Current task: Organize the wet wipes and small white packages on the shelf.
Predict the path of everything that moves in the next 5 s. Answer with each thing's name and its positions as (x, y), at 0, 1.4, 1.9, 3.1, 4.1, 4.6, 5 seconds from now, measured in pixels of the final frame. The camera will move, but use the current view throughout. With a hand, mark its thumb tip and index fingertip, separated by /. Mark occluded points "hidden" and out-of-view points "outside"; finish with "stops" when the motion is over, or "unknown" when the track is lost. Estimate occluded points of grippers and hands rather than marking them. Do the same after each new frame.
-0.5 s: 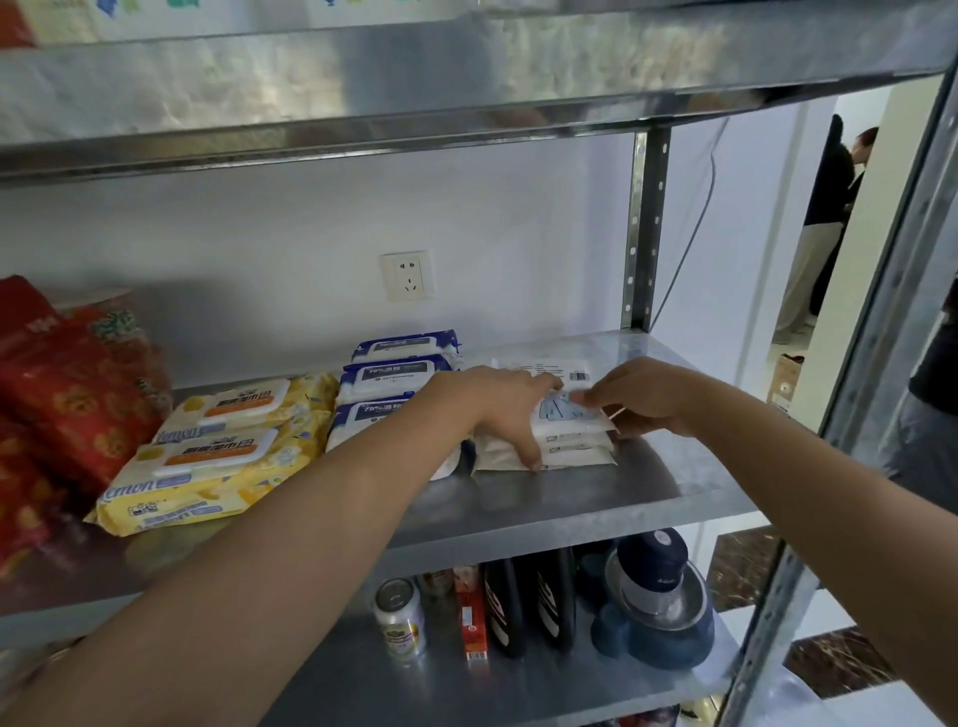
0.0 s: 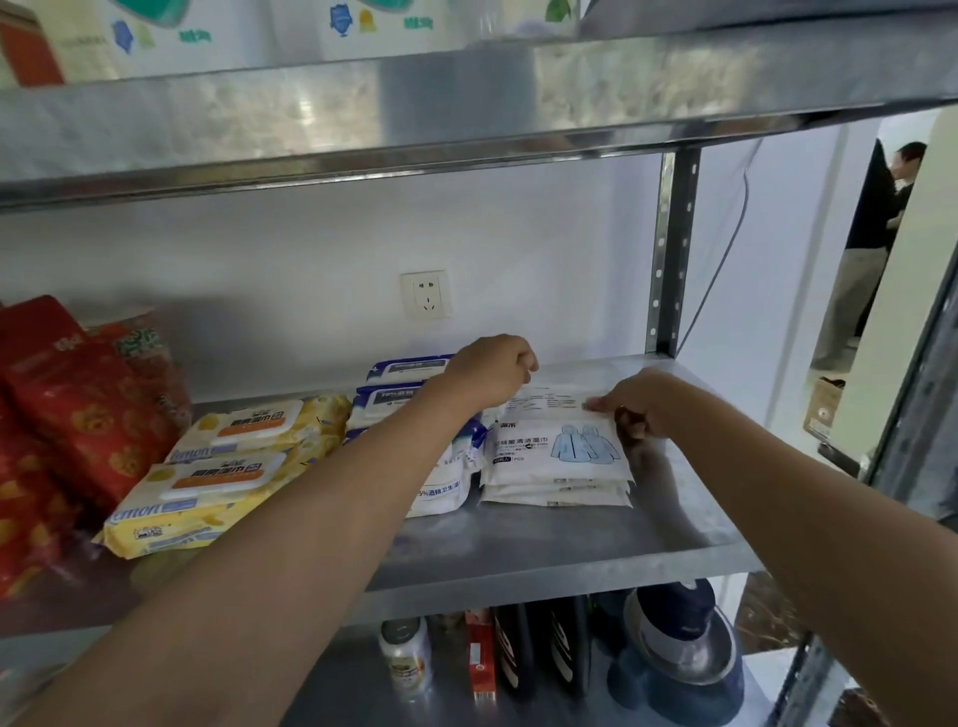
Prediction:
small white packet with blue shirt print: (548, 400) (582, 343) (590, 387) (559, 460) stops
small white packet with blue shirt print: hidden hidden hidden (549, 383) (590, 414) (572, 439) (571, 438)
left hand: (518, 360)/(527, 372) (559, 376)/(553, 374) (567, 442)/(595, 333) (525, 371)/(524, 315) (593, 451)/(587, 318) (527, 504)/(580, 393) (543, 506)/(575, 393)
right hand: (583, 414)/(617, 409) (585, 355)/(581, 360) (589, 352)/(586, 353) (568, 358)/(574, 359) (618, 382)/(588, 377) (597, 407)/(629, 447) (590, 430)/(607, 434)

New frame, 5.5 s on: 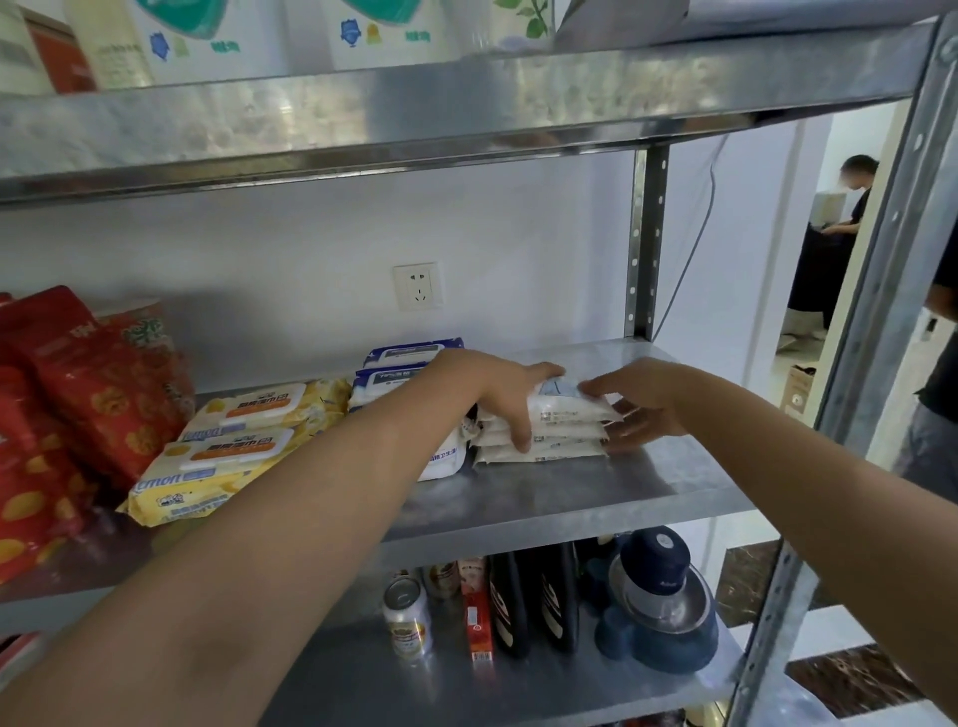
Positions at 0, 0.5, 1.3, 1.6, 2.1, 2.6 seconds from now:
small white packet with blue shirt print: (554, 396) (536, 396) (535, 395) (512, 400) stops
left hand: (525, 453)/(560, 364) (496, 443)/(534, 369) (420, 410)/(400, 388) (419, 407)/(404, 385) (308, 446)/(313, 414) (254, 480)/(264, 435)
right hand: (576, 394)/(593, 401) (572, 460)/(526, 354) (567, 379)/(560, 393) (550, 355)/(566, 335) (467, 389)/(463, 367) (312, 459)/(307, 423)

